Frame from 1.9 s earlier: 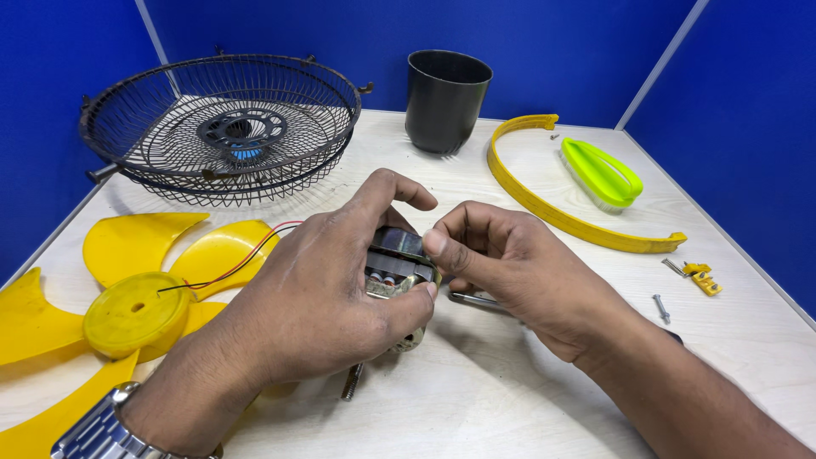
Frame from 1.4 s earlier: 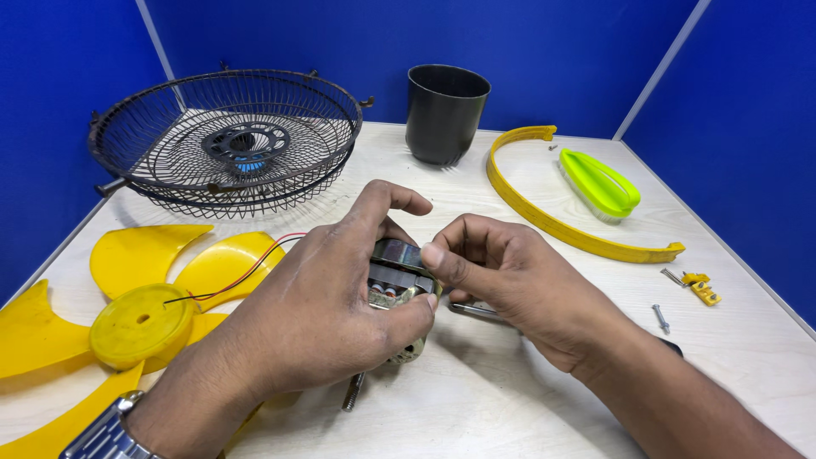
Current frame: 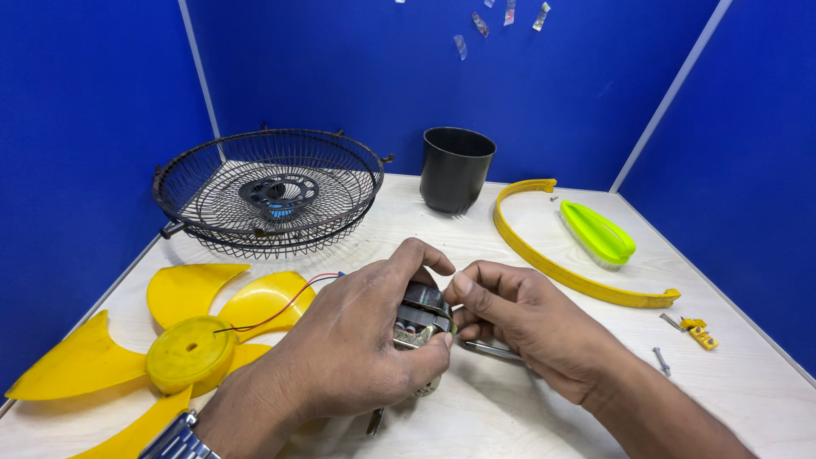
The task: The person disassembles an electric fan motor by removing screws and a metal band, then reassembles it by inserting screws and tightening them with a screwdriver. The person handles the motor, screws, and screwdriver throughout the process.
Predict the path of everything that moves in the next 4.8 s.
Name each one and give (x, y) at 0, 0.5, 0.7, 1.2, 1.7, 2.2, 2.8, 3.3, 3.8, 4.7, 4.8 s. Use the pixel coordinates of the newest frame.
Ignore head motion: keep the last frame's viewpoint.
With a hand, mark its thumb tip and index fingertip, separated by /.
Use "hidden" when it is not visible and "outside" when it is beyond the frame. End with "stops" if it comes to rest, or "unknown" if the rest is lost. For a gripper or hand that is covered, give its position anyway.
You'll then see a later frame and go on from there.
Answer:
metal fan motor with wires: (421, 323) (419, 322) (419, 319) (422, 319) (413, 319) (415, 320) (416, 319) (422, 309) (431, 325) (441, 299) (441, 305)
left hand: (440, 350)/(437, 269) (449, 349)/(442, 268) (441, 349)/(435, 272) (444, 347)/(441, 262) (439, 349)/(436, 270) (439, 349)/(436, 270) (440, 345)/(432, 277) (464, 305)/(401, 265) (416, 251)/(384, 276) (421, 268)/(414, 257) (424, 275)/(418, 262)
right hand: (458, 289)/(450, 303) (451, 291)/(445, 304) (452, 302)/(453, 303) (449, 302)/(452, 307) (441, 298)/(448, 309) (443, 301)/(448, 311) (454, 299)/(451, 308) (468, 299)/(464, 301) (417, 411)/(465, 309) (468, 344)/(454, 255) (471, 357)/(449, 247)

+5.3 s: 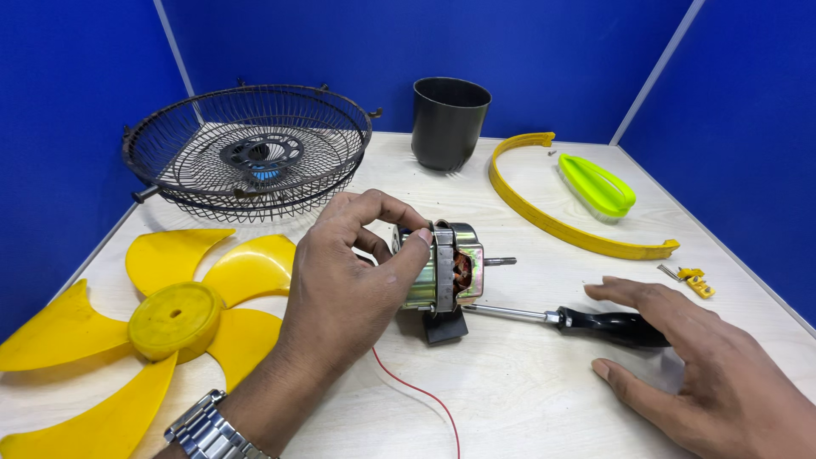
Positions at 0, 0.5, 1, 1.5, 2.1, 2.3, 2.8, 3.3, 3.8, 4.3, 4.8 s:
black-handled screwdriver: (567, 320) (628, 280) (570, 246) (561, 250) (561, 245) (568, 235) (561, 224) (561, 224) (567, 224) stops
left hand: (423, 242)/(418, 236) (427, 247)/(425, 244) (423, 252)/(422, 246) (424, 251)/(420, 246) (426, 251)/(424, 247) (429, 252)/(424, 248) stops
right hand: (601, 368)/(600, 292) (668, 312)/(647, 277) (624, 269)/(597, 233) (611, 276)/(590, 239) (611, 269)/(604, 234) (625, 230)/(607, 211) (643, 211)/(632, 188) (647, 201)/(628, 190) (679, 177)/(646, 236) (695, 180)/(648, 199) (686, 215)/(653, 194)

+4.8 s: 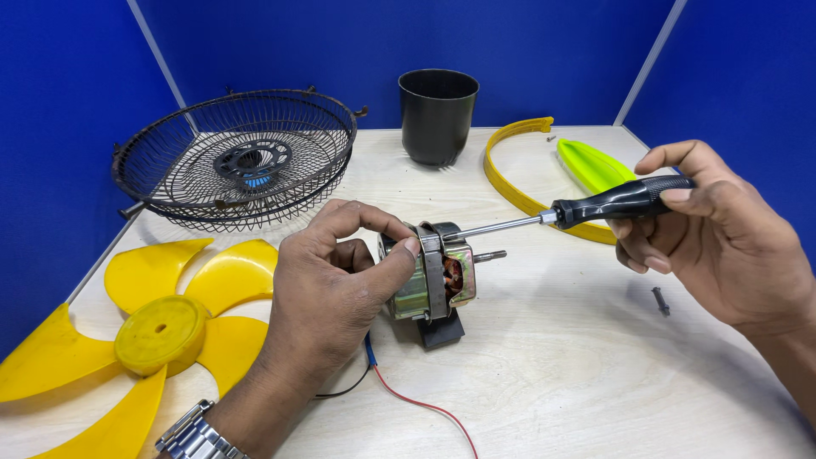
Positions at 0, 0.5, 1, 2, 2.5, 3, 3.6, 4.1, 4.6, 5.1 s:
black-handled screwdriver: (564, 213) (558, 208) (559, 206) (565, 213) (570, 214) (570, 221) (575, 214) (581, 224) stops
right hand: (682, 191)/(647, 172) (670, 164)/(632, 193) (692, 133)/(624, 182) (666, 201)/(638, 182) (670, 190)/(635, 179) (678, 176)/(623, 218) (669, 187)/(643, 200) (692, 188)/(658, 240) (671, 194)/(649, 207) (671, 200)/(646, 210)

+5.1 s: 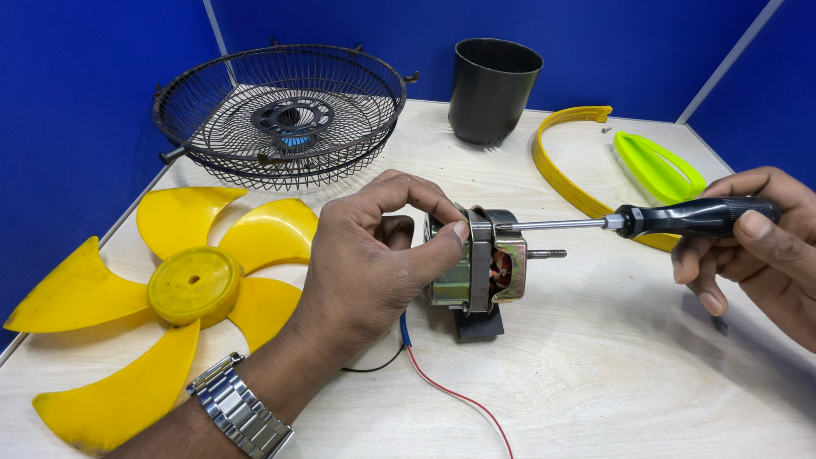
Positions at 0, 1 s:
right hand: (743, 206)/(709, 214) (771, 179)/(702, 221)

